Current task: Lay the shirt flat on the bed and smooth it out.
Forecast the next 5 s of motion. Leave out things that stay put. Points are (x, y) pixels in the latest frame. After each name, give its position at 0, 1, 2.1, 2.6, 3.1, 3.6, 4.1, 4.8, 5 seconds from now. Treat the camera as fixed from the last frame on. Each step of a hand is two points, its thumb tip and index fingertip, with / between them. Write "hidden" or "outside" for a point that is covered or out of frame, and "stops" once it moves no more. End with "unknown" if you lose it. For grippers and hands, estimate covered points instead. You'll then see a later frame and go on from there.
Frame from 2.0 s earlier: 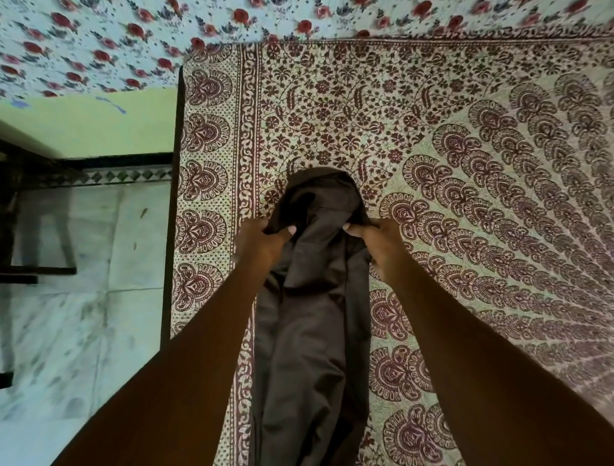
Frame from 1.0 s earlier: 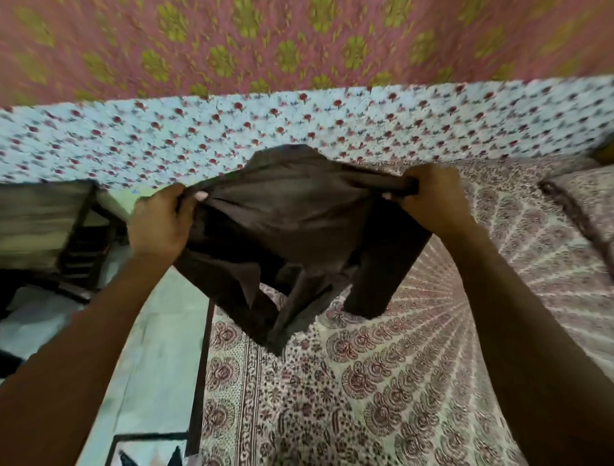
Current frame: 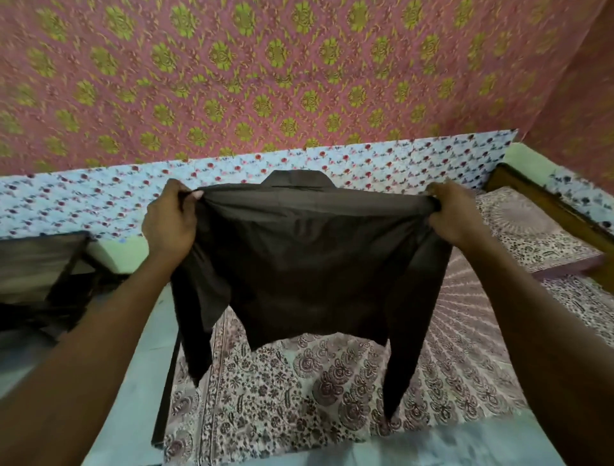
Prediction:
dark brown long-sleeved shirt: (307, 269) (373, 326) (343, 312) (345, 318) (338, 310) (333, 309) (333, 311) (336, 316) (336, 316)
left hand: (195, 190)/(186, 198) (268, 248)/(276, 242) (285, 263)/(290, 246) (306, 270)/(302, 271) (293, 258)/(293, 253) (272, 273)/(270, 275) (273, 275)/(259, 285) (298, 296)/(290, 281) (298, 301)/(287, 278)
right hand: (439, 216)/(428, 207) (462, 240)/(457, 237) (374, 247)/(371, 247) (343, 261)/(348, 254) (345, 247)/(344, 241) (324, 270)/(327, 264) (310, 285)/(312, 274) (300, 291)/(300, 280) (323, 280)/(331, 269)

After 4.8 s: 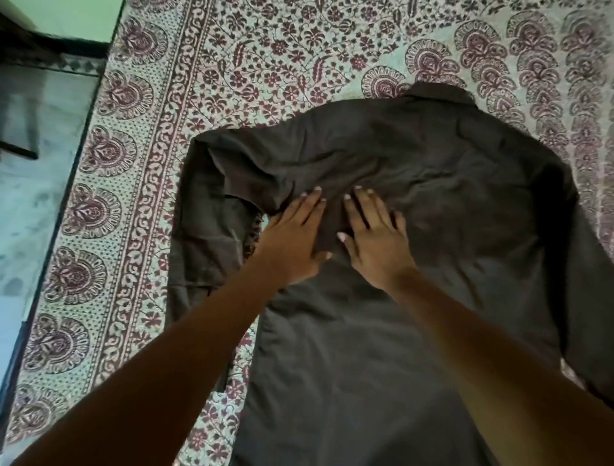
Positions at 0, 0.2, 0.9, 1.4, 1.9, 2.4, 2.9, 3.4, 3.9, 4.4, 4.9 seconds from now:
left hand: (331, 251)/(324, 199) (329, 258)/(319, 186) (363, 284)/(356, 190) (351, 278)/(351, 226) (332, 377)/(302, 334) (336, 386)/(312, 345) (348, 339)/(337, 296) (333, 448)/(307, 405) (351, 447)/(329, 405) outside/(261, 462) outside
right hand: (342, 233)/(352, 198) (409, 221)/(443, 193) (444, 279)/(453, 239) (486, 323)/(491, 282) (486, 364)/(514, 334) (446, 385)/(470, 352) (372, 336)/(378, 288) (461, 419)/(504, 408) outside outside outside/(260, 455)

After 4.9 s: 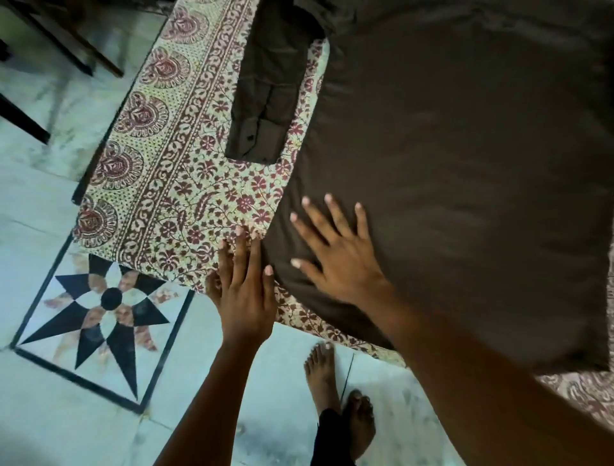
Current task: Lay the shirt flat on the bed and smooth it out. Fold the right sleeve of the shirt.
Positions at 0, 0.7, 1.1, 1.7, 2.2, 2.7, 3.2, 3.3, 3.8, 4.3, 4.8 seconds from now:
dark brown long-sleeved shirt: (460, 144) (460, 144) (460, 144) (460, 144) (460, 144) (460, 144) (460, 144) (460, 144) (476, 124) (494, 114) (496, 118)
left hand: (264, 268)/(254, 237) (266, 231)/(266, 199) (343, 247)/(335, 202) (357, 268)/(350, 208) (342, 310)/(340, 213) (440, 301)/(463, 234) (568, 228)/(596, 156) (585, 219)/(612, 137) (586, 228)/outside outside outside
right hand: (298, 259)/(301, 214) (292, 293)/(289, 259) (404, 295)/(428, 262) (508, 304)/(559, 291) (383, 322)/(429, 278) (471, 313)/(496, 274) (591, 270)/(595, 246) outside outside outside outside

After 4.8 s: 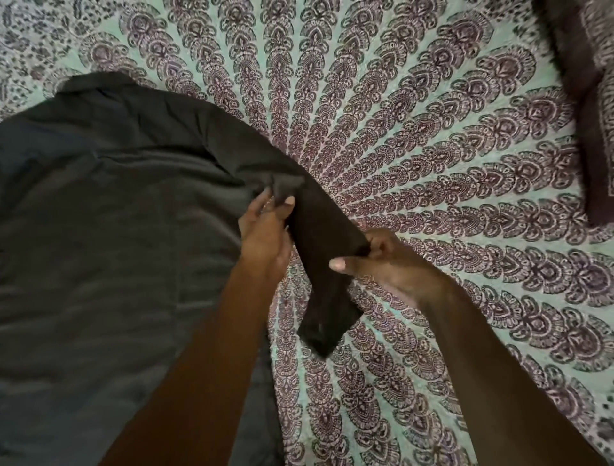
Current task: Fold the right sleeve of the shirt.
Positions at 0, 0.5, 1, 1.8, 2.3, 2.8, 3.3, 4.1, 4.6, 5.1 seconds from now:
dark brown long-sleeved shirt: (120, 288) (143, 264) (162, 248) (186, 226) (127, 254) stops
left hand: (296, 206)/(281, 191) (304, 153)/(299, 158) (335, 169)/(311, 153) (364, 135)/(366, 124) (314, 147)/(320, 141) (201, 160)/(198, 130) (195, 157)/(185, 125) (265, 142)/(264, 111) (341, 157)/(336, 118) (392, 176)/(375, 129)
right hand: (332, 266)/(327, 256) (435, 206)/(428, 189) (482, 191)/(488, 181) (520, 180)/(526, 162) (367, 203)/(363, 170) (270, 152)/(284, 138) (237, 147)/(241, 118) (340, 131)/(357, 108) (387, 159)/(395, 133) (447, 168)/(462, 144)

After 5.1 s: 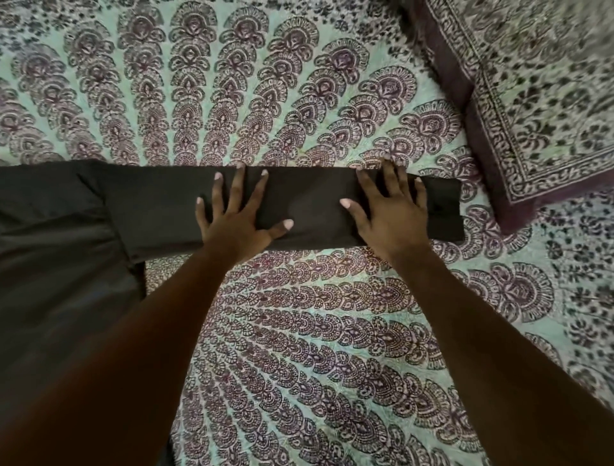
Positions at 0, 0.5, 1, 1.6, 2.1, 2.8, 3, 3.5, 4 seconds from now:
dark brown long-sleeved shirt: (43, 322) (43, 322) outside outside (11, 377) stops
left hand: (291, 221)/(265, 172) (244, 230)/(235, 192) (130, 263)/(137, 256) (232, 231)/(225, 189) (158, 293)/(168, 255) (117, 233)/(99, 203) (121, 234)/(100, 203) (185, 210)/(170, 183) (307, 207)/(289, 178)
right hand: (347, 202)/(361, 171) (312, 256)/(307, 224) (291, 218)/(298, 217) (286, 209)/(300, 211) (354, 262)/(338, 223) (178, 222)/(185, 184) (251, 209)/(269, 173) (271, 196)/(281, 161) (398, 197)/(415, 176)

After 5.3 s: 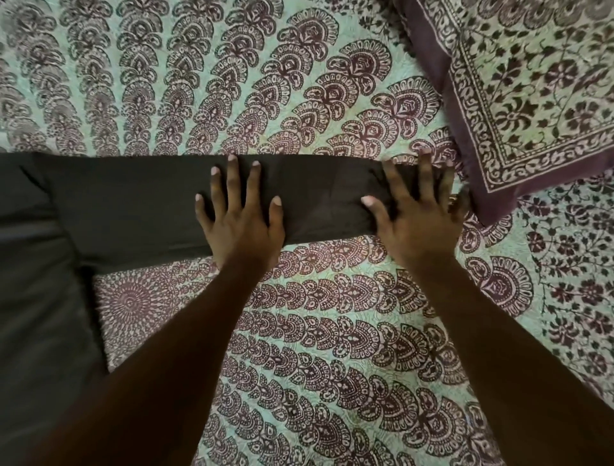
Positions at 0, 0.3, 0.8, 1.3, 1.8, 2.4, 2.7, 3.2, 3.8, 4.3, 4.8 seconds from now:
left hand: (272, 197)/(250, 163) (240, 185)/(237, 165) (64, 366)/(42, 334) (17, 457)/outside outside outside outside outside outside outside outside
right hand: (368, 198)/(393, 162) (287, 201)/(307, 163) (48, 277)/(40, 227) (63, 405)/(42, 349) outside/(69, 420) outside outside outside outside outside outside

